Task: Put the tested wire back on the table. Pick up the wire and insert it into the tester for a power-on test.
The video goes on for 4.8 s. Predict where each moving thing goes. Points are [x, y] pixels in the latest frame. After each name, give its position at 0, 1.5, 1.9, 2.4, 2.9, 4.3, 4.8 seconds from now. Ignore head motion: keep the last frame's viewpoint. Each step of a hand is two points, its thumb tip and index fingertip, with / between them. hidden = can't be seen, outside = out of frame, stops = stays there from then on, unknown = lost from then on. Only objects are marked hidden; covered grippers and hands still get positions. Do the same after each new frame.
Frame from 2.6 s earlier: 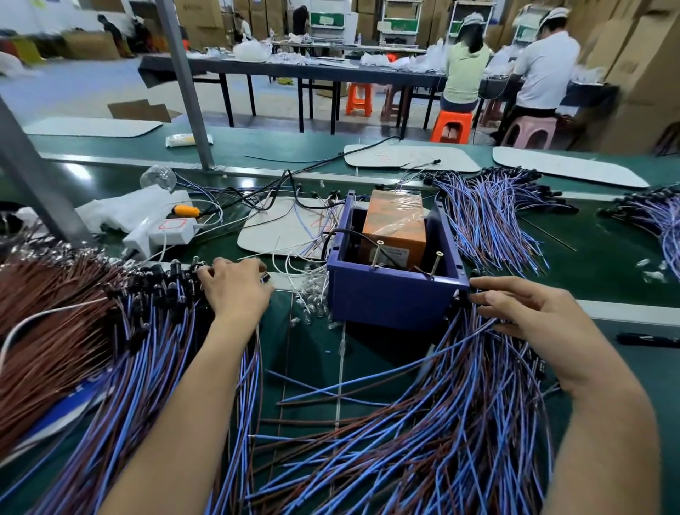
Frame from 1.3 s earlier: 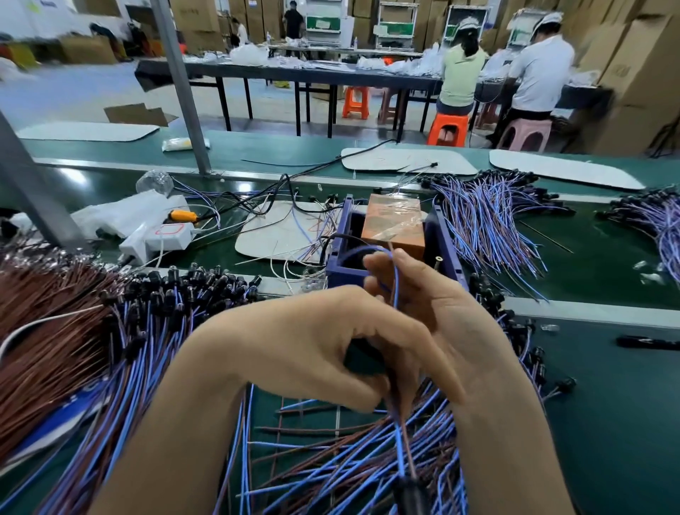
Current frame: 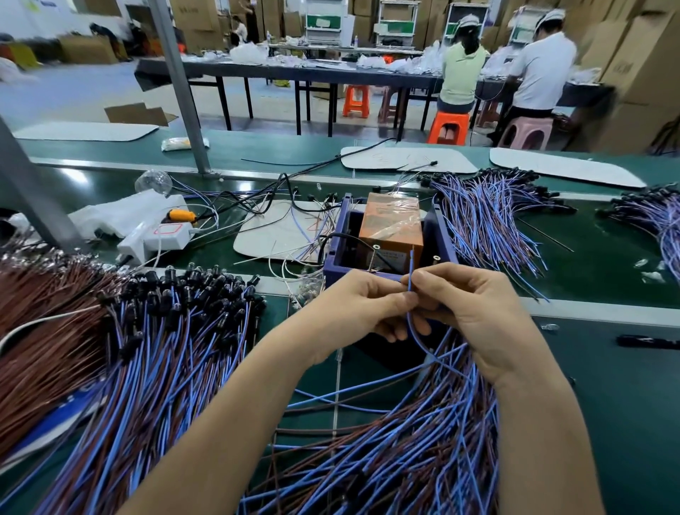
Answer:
blue and brown wire with black lamp socket: [427, 350] [415, 365] [415, 364] [415, 362] [415, 362] [420, 334] [373, 219]
left hand: [413, 297]/[430, 313] [361, 288]/[373, 313] [359, 291]/[371, 317] [359, 290]/[371, 316] [360, 290]/[372, 315] [396, 272]/[404, 276] unknown
right hand: [412, 273]/[403, 282] [428, 304]/[425, 312] [429, 305]/[426, 313] [435, 303]/[430, 313] [433, 305]/[430, 313] [393, 272]/[397, 295] [477, 282]/[478, 280]

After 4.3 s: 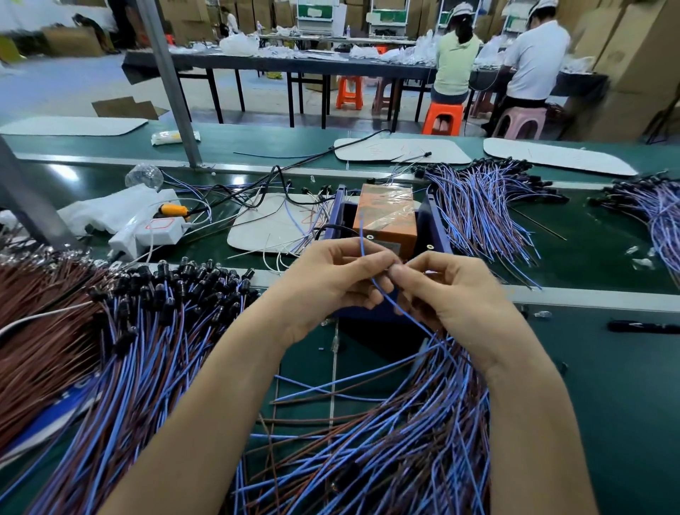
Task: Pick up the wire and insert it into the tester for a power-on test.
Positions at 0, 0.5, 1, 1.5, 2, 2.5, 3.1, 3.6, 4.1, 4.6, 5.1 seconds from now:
blue and brown wire with black lamp socket: [414, 322] [366, 209] hidden hidden hidden hidden hidden hidden hidden hidden hidden
blue and brown wire with black lamp socket: hidden hidden hidden hidden hidden [278, 358] [408, 279] [441, 315] [409, 347] [390, 331] [386, 377]
right hand: [387, 261]/[391, 284] [470, 270]/[471, 268] [485, 336]/[462, 327] [469, 318]/[461, 323] [416, 308]/[408, 320] [380, 244]/[332, 291] [434, 230]/[398, 235] [460, 221]/[447, 214] [372, 299]/[363, 301] [388, 316]/[353, 329] [422, 244]/[413, 247]

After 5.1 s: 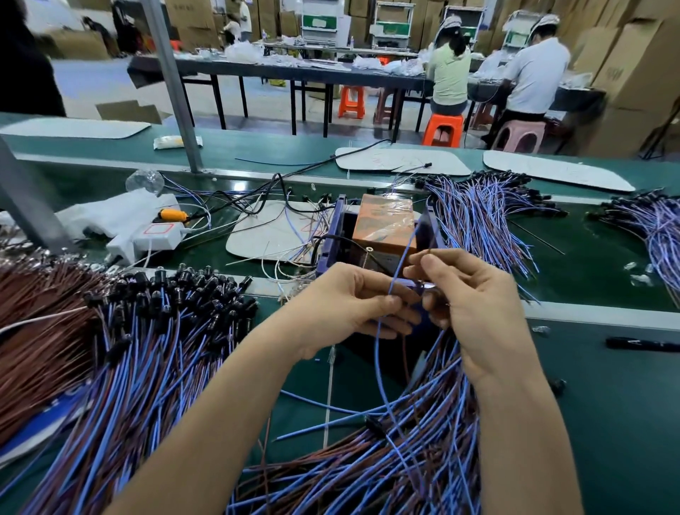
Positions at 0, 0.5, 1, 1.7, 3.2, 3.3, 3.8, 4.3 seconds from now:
blue and brown wire with black lamp socket: [382, 393] [311, 437] [302, 445] [300, 448] [308, 462] [308, 461] [306, 463] [306, 475]
left hand: [396, 301]/[420, 299] [353, 260]/[368, 280] [344, 271]/[348, 298] [336, 275]/[340, 306] [360, 286]/[360, 332] [360, 287]/[360, 329] [351, 304]/[369, 307] [365, 277]/[369, 298]
right hand: [421, 258]/[412, 261] [438, 286]/[432, 304] [437, 287]/[431, 305] [436, 288]/[430, 305] [440, 290]/[436, 312] [439, 284]/[437, 309] stops

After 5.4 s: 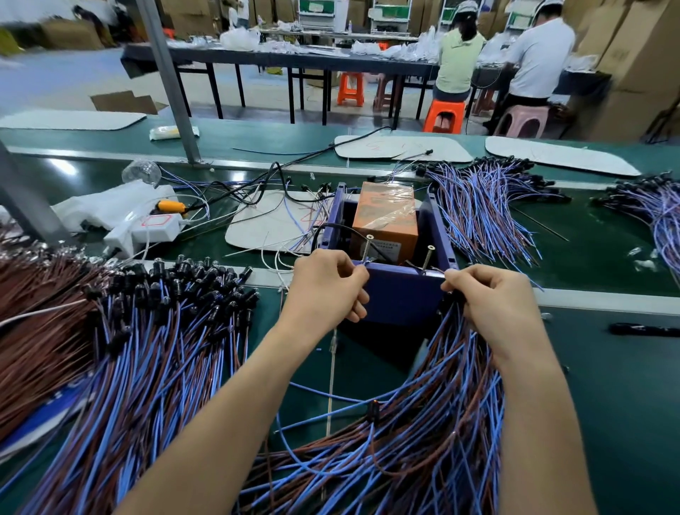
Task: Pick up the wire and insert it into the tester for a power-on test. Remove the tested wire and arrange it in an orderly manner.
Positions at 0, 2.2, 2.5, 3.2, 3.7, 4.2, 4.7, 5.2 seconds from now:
blue and brown wire with black lamp socket: hidden hidden hidden [418, 344] [407, 349] [410, 366] [395, 375] [394, 388]
left hand: [356, 269]/[362, 287] [238, 413]/[255, 410] [227, 342]/[245, 318] [357, 401]/[337, 378] [363, 259]/[395, 263] [406, 275]/[421, 273] [360, 276]/[380, 275] [351, 270]/[361, 295]
right hand: [445, 270]/[440, 291] [489, 361]/[450, 314] [415, 384]/[396, 358] [332, 290]/[295, 287] [400, 331]/[376, 315] [414, 248]/[407, 247] [439, 273]/[425, 274] [437, 279]/[427, 287]

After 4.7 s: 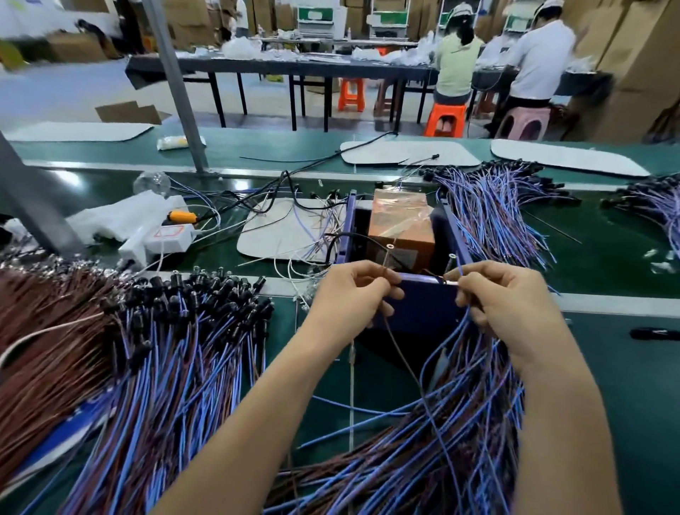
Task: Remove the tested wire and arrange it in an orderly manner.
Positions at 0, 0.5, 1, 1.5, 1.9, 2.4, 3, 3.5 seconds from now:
blue and brown wire with black lamp socket: [419, 387] [417, 399] [415, 403] [418, 401] [420, 403] [426, 403] [429, 403] [430, 411]
left hand: [379, 285]/[400, 285] [369, 279]/[381, 305] [366, 266]/[374, 292] [364, 260]/[371, 287] [363, 275]/[368, 298] [363, 277]/[368, 300] [363, 278]/[368, 300] [380, 269]/[385, 294]
right hand: [459, 281]/[445, 282] [457, 287]/[447, 296] stops

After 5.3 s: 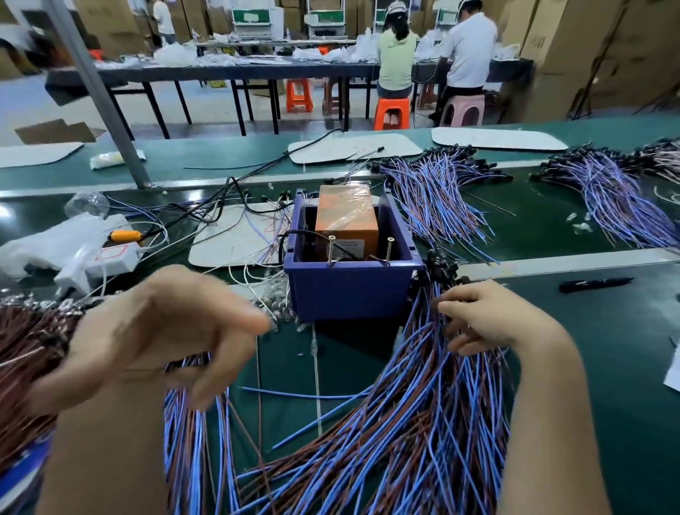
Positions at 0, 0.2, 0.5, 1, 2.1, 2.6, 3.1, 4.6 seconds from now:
blue and brown wire with black lamp socket: hidden hidden hidden hidden [363, 256] [372, 288] [366, 351] [357, 398]
right hand: [439, 302]/[430, 304] [438, 299]/[433, 310] [425, 281]/[416, 276] [420, 259]/[416, 257] [412, 200]/[375, 211] [406, 218]/[374, 233] [333, 301]/[328, 338] [402, 271]/[398, 269]

